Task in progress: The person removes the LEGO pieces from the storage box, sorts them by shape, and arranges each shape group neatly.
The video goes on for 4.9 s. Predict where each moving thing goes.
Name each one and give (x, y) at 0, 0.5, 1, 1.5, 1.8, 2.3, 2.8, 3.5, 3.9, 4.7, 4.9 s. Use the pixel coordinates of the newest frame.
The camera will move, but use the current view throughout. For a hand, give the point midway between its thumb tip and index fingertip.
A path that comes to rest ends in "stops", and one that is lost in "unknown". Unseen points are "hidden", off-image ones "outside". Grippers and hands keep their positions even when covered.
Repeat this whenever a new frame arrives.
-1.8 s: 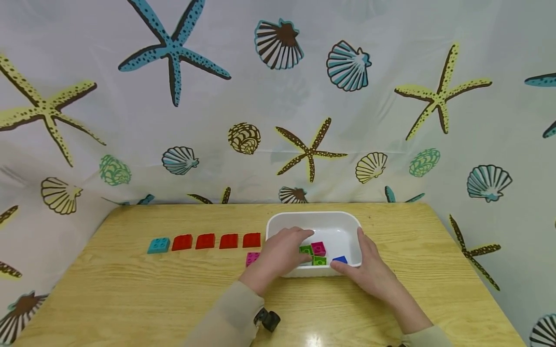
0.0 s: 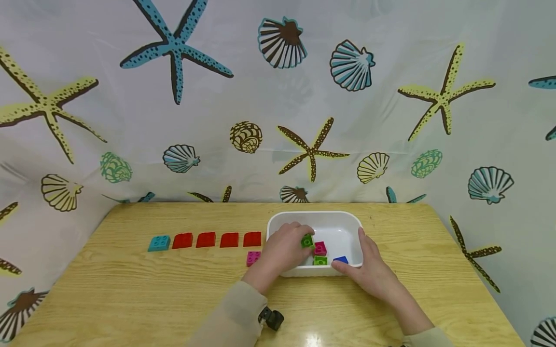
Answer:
lime green square LEGO brick: (307, 241) (309, 236) (308, 231) (299, 225) (280, 223) (244, 229) (232, 245) (231, 257) stops
left hand: (295, 235) (294, 229) (294, 227) (282, 220) (265, 219) (232, 225) (221, 240) (220, 250) (219, 251) (219, 247) (221, 239)

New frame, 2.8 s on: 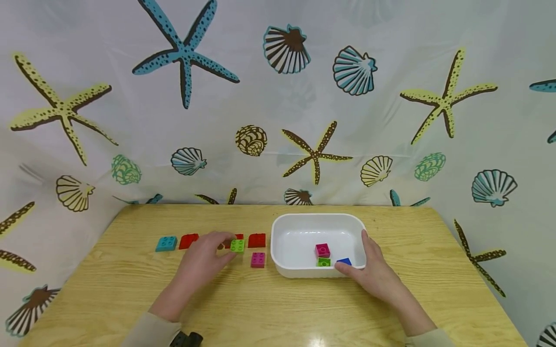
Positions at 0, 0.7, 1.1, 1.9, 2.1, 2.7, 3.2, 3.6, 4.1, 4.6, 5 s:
lime green square LEGO brick: (237, 246) (235, 258) stops
dark blue square LEGO brick: (344, 262) (344, 262) (344, 262) (344, 262) (344, 262) (344, 262) (344, 262) (344, 262) (344, 262) (339, 258) (330, 245)
left hand: (226, 240) (225, 250) (224, 251) (224, 248) (226, 239) (261, 221) (307, 231) (322, 240) (325, 252) (315, 250) (308, 239)

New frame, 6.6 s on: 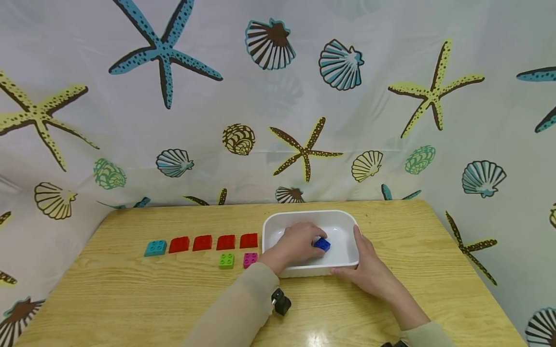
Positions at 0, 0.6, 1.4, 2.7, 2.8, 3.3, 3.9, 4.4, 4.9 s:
dark blue square LEGO brick: (321, 245) (323, 236) (295, 229) (207, 251) (205, 252) (201, 262) stops
left hand: (307, 238) (309, 232) (283, 224) (201, 242) (200, 245) (195, 253) (196, 254) (195, 253) (196, 242)

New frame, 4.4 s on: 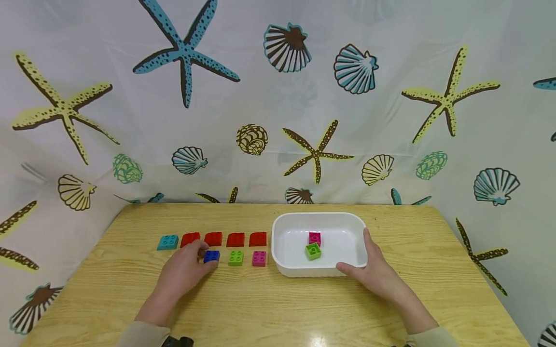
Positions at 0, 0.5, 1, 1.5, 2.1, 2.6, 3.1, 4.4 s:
lime green square LEGO brick: (313, 252) (313, 252) (313, 252) (313, 252) (313, 252) (313, 252) (314, 250) (313, 239)
left hand: (206, 249) (207, 238) (233, 223) (273, 223) (298, 228) (304, 230) (302, 235) (301, 231)

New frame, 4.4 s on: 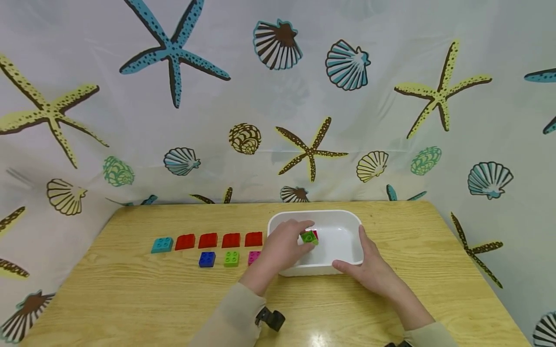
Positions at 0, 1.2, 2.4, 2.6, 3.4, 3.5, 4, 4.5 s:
lime green square LEGO brick: (308, 238) (308, 228) (265, 229) (250, 230) (204, 246) (199, 248) (180, 259) (179, 261)
left hand: (297, 230) (292, 224) (252, 225) (239, 225) (197, 238) (192, 240) (177, 251) (176, 253)

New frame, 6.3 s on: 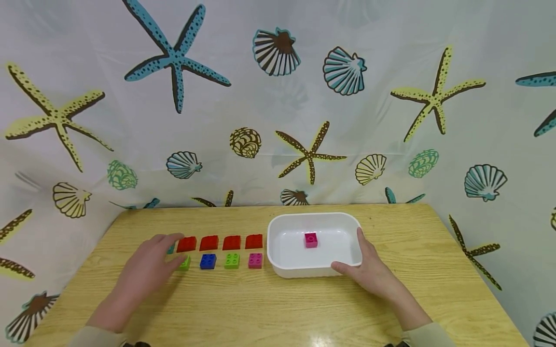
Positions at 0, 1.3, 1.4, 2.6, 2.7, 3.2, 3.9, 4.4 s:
left hand: (181, 241) (257, 219) (264, 218) (303, 226) (303, 227) (302, 231) stops

